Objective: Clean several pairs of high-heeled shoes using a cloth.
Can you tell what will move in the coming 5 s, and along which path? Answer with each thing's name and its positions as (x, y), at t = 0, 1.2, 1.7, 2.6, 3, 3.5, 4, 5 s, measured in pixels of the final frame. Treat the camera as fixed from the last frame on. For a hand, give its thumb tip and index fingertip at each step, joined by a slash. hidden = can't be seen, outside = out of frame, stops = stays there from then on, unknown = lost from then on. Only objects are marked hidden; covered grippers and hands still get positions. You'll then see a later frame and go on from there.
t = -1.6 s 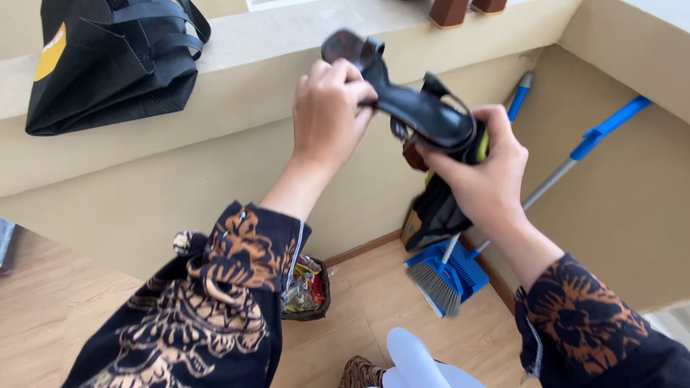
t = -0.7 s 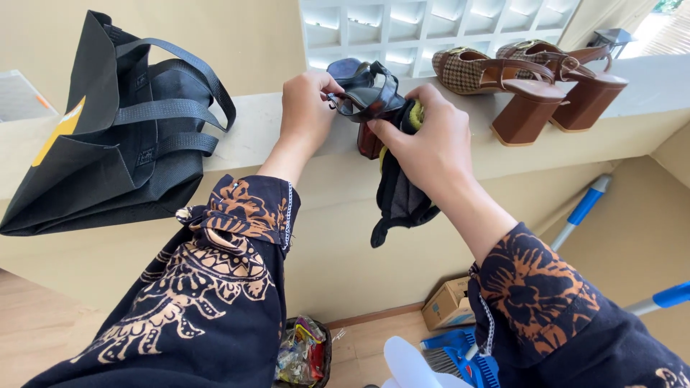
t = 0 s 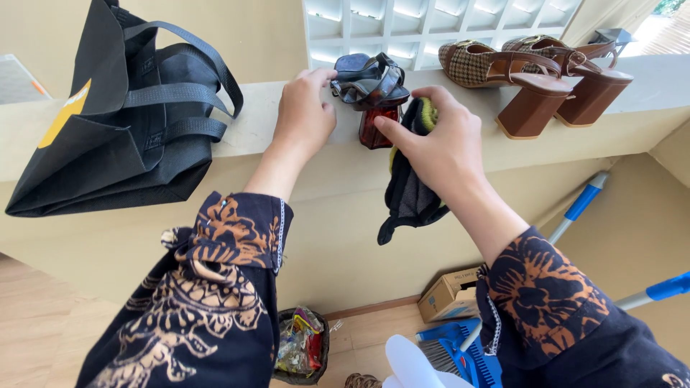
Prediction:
yellow-green cloth with black trim: (411, 178) outside outside hidden hidden hidden hidden outside
left hand: (322, 103)/(334, 73) outside outside unknown
right hand: (379, 123)/(416, 97) outside outside unknown

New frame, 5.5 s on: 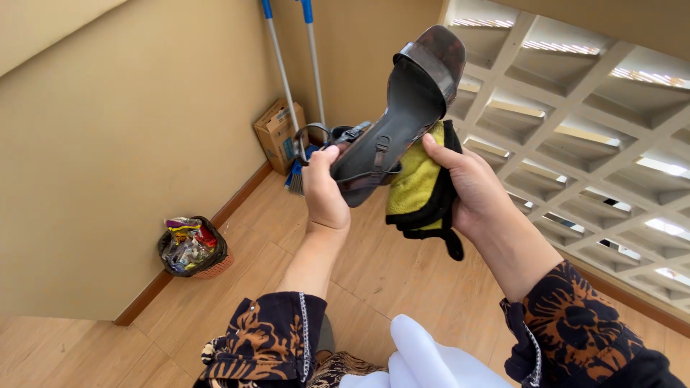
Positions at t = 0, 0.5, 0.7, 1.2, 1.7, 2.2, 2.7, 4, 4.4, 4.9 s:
black sandal with amber block heel: (401, 121) (339, 131) (323, 119) (312, 127) (314, 128) (286, 130) (302, 135) (298, 145) (302, 176) (298, 172)
yellow-green cloth with black trim: (424, 185) (346, 116) (305, 135) (334, 113) (277, 156) (292, 141) (267, 156) (346, 208) (367, 108) (352, 151)
left hand: (326, 149)/(353, 152) (273, 140)/(307, 151) (242, 133)/(288, 150) (257, 136)/(273, 165) (209, 123)/(281, 143) (198, 125)/(256, 147) (207, 134)/(275, 156) (270, 171)/(272, 175) (281, 189)/(271, 190) (266, 187)/(267, 192)
right hand: (427, 137)/(409, 139) (358, 154)/(347, 112) (330, 174)/(301, 141) (358, 148)/(334, 107) (303, 189)/(256, 161) (317, 169)/(286, 142) (290, 191)/(257, 157) (336, 189)/(332, 169) (370, 99)/(365, 70) (362, 162)/(354, 136)

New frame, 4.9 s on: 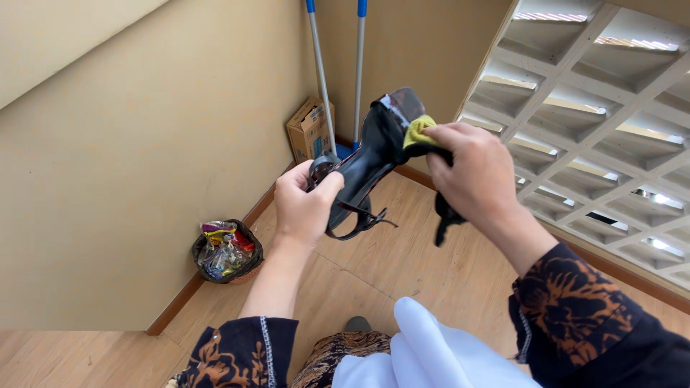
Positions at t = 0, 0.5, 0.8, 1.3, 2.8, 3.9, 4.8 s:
black sandal with amber block heel: (370, 162) (384, 182) (372, 172) (382, 178) (380, 156) (377, 164) (371, 163)
yellow-green cloth with black trim: (425, 140) (440, 115) (449, 146) (445, 111) (440, 219) (409, 169) (397, 172)
left hand: (337, 177)/(337, 182) (339, 190)/(339, 199) (327, 187)/(327, 194) (333, 184)/(335, 191) (351, 168)/(350, 186) (337, 166)/(357, 158) (340, 163)/(362, 163)
right hand: (436, 152)/(427, 126) (452, 140)/(430, 109) (466, 165)/(444, 145) (452, 138)/(436, 109) (442, 196)/(433, 189) (416, 190)/(412, 154) (403, 207)/(401, 166)

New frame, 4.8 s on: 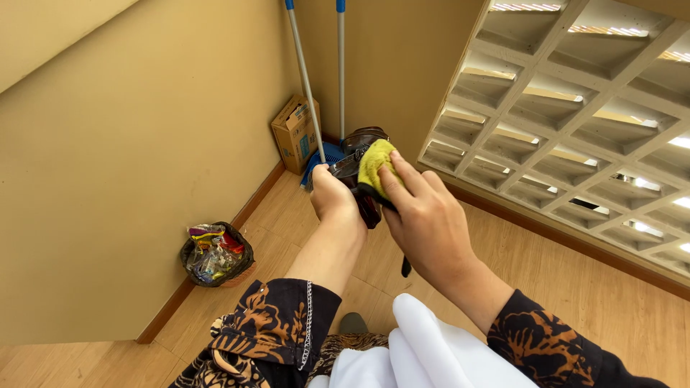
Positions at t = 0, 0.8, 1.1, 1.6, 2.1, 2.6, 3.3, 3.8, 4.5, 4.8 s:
black sandal with amber block heel: (354, 164) (361, 140) (356, 148) (351, 145) (359, 154) (353, 149) (377, 147) (358, 140) (356, 122) (353, 123)
yellow-green cloth with black trim: (377, 172) (381, 155) (405, 152) (373, 191) (397, 196) (377, 182) (389, 201) (371, 206) (394, 197) (412, 207)
left hand: (322, 164)/(345, 164) (400, 188)/(340, 172) (387, 180)/(336, 173) (339, 112)/(327, 164) (293, 134)/(344, 143) (338, 156)/(359, 147) (317, 130)/(352, 151) (347, 100)/(362, 161) (346, 94)/(361, 147) (338, 96)/(357, 140)
right hand: (385, 207)/(381, 166) (403, 182)/(379, 160) (414, 160)/(397, 129) (390, 215)/(367, 194) (404, 173)/(399, 153) (389, 218)/(363, 182) (409, 234)/(371, 201) (403, 241)/(353, 206) (362, 217)/(369, 185) (388, 161)/(377, 191)

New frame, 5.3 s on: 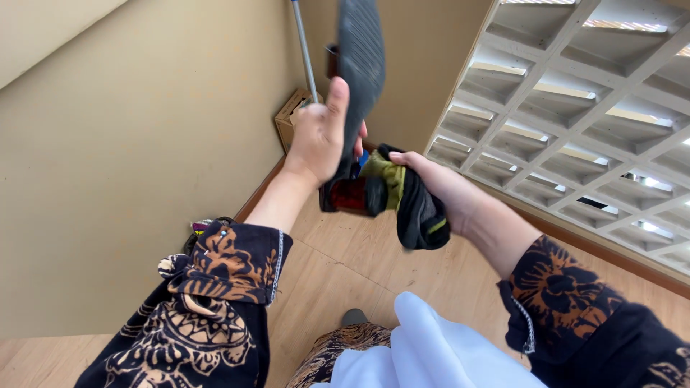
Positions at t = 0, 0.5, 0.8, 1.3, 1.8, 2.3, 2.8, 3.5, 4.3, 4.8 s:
black sandal with amber block heel: (354, 116) (322, 155) (321, 156) (346, 168) (357, 170) (353, 172) (361, 179) (372, 162) (371, 154) (351, 128)
yellow-green cloth with black trim: (410, 196) (367, 189) (408, 160) (412, 138) (410, 173) (393, 159) (367, 163) (418, 220) (397, 197) (437, 206)
left hand: (339, 83)/(359, 140) (281, 110)/(332, 131) (274, 112)/(336, 146) (322, 120)/(369, 133) (339, 123)/(376, 147) (337, 120)/(376, 143) (343, 123)/(377, 148) (372, 123)/(390, 161) (362, 103)/(394, 139) (311, 75)/(369, 88)
right hand: (394, 157)/(384, 180) (393, 226)/(353, 196) (407, 188)/(390, 141) (412, 166)/(398, 122) (417, 210)/(392, 177) (403, 201)/(375, 157) (395, 205)/(351, 180) (381, 187)/(374, 189) (382, 189)/(369, 173) (429, 165)/(414, 171)

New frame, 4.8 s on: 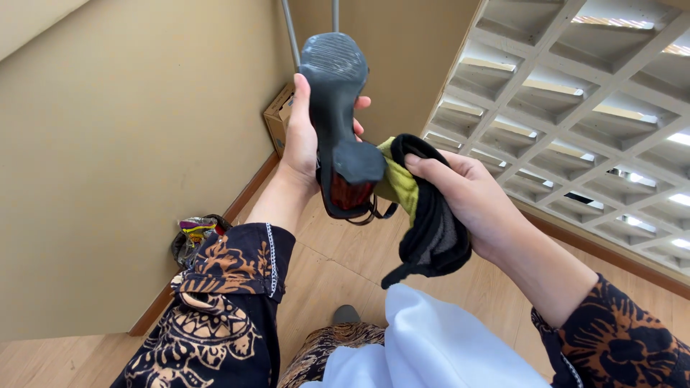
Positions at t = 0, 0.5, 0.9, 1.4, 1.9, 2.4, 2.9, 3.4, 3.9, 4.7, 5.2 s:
black sandal with amber block heel: (336, 127) (338, 105) (326, 116) (315, 101) (321, 105) (324, 103) (323, 154) (327, 155) (330, 149) (331, 115) (316, 121)
yellow-green cloth with black trim: (424, 205) (400, 166) (405, 185) (439, 161) (400, 135) (392, 136) (425, 143) (420, 180) (410, 191) (446, 161) (405, 161)
left hand: (294, 73)/(355, 86) (287, 50)/(358, 58) (272, 80)/(338, 74) (250, 71)/(315, 66) (265, 73)/(335, 82) (275, 64)/(339, 89) (256, 112)/(312, 136) (264, 121)/(317, 141) (331, 100)/(355, 131) (332, 95)/(348, 99) (305, 101)/(328, 103)
right hand: (416, 163)/(401, 170) (400, 124)/(382, 119) (409, 144)/(391, 135) (430, 145)/(423, 123) (400, 168)/(387, 121) (406, 159)/(390, 110) (421, 143)/(421, 104) (422, 183)/(413, 150) (377, 203)/(403, 148) (441, 143)/(439, 125) (413, 191)/(390, 152)

